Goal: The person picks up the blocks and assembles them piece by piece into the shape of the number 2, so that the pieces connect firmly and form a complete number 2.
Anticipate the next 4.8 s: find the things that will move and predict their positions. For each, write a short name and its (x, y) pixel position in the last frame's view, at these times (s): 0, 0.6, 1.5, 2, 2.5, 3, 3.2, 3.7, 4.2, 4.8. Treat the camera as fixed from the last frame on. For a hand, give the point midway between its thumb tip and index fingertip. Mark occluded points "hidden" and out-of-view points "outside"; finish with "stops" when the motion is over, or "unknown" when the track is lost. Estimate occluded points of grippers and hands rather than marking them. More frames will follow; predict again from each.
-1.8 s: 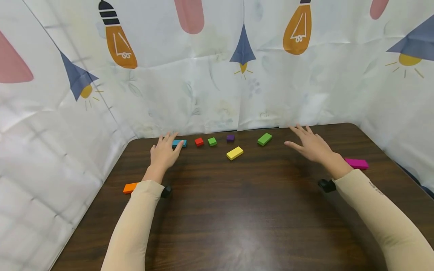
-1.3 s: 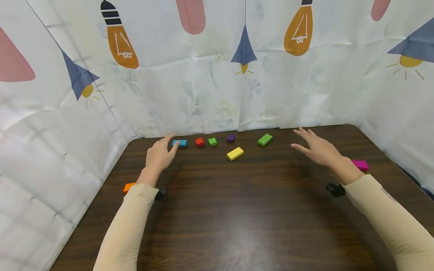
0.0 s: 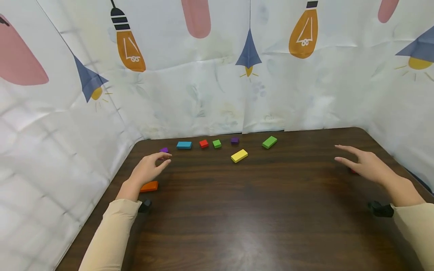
long orange block: (146, 187) (146, 187) (146, 187) (149, 184) (149, 185) (148, 185) (149, 184) (151, 183) (155, 183) (163, 181)
magenta rectangular block: (353, 171) (353, 171) (353, 171) (359, 167) (361, 166) (361, 166) (360, 166) (358, 167) (353, 167) (345, 168)
left hand: (161, 159) (156, 171) (151, 181) (147, 187) (142, 190) (142, 190) (143, 189) (145, 188) (150, 187) (158, 186)
right hand: (332, 153) (345, 160) (354, 164) (355, 165) (356, 167) (356, 167) (355, 167) (352, 167) (345, 167) (334, 169)

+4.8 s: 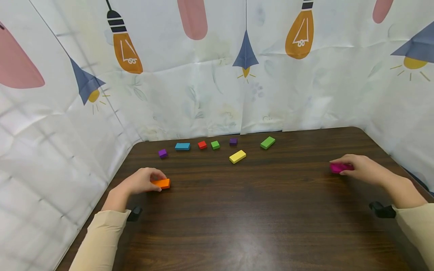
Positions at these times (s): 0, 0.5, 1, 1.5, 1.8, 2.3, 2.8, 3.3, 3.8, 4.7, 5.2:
long orange block: (159, 183) (165, 183) (172, 184) (179, 186) (183, 187) (189, 190) (196, 194) (203, 196) (210, 200) (223, 204) (226, 206)
magenta rectangular block: (341, 168) (330, 170) (320, 174) (315, 178) (312, 179) (307, 183) (300, 188) (294, 191) (288, 195) (281, 201) (278, 202)
left hand: (156, 188) (162, 187) (169, 188) (176, 190) (179, 192) (186, 195) (195, 198) (201, 200) (206, 204) (221, 210) (224, 211)
right hand: (332, 169) (321, 172) (310, 177) (305, 181) (302, 182) (296, 186) (289, 191) (283, 193) (278, 199) (271, 204) (268, 206)

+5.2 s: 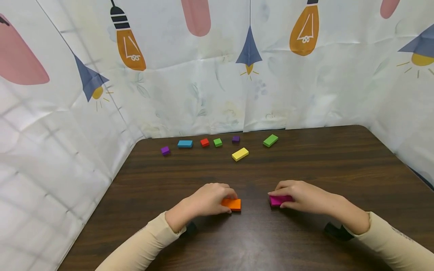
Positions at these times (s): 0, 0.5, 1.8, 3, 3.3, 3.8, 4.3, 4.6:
long orange block: (229, 203) (234, 204) (241, 204) stops
magenta rectangular block: (281, 200) (277, 202) (271, 205) (271, 205) (270, 205) (266, 205) stops
left hand: (226, 209) (232, 209) (239, 209) (226, 210) stops
right hand: (270, 204) (266, 206) (259, 210) (271, 207) (269, 209) (266, 209) stops

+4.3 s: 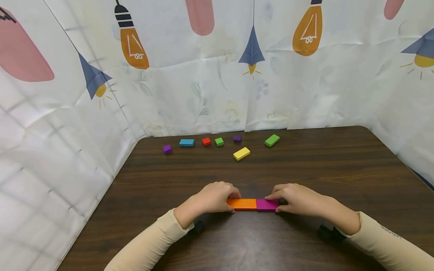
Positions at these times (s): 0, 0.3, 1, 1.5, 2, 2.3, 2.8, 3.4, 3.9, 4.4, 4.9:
left hand: (230, 209) (230, 210) (227, 177) (228, 162) (229, 153) (231, 150) (233, 150) (237, 154) stops

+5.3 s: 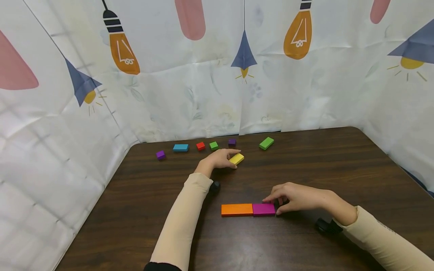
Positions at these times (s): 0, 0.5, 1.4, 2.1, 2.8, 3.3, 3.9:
yellow rectangular block: (237, 160) (235, 163) (230, 164) (229, 171) (231, 177) (231, 182) (232, 187)
left hand: (232, 159) (229, 163) (224, 165) (223, 173) (224, 179) (225, 183) (225, 188)

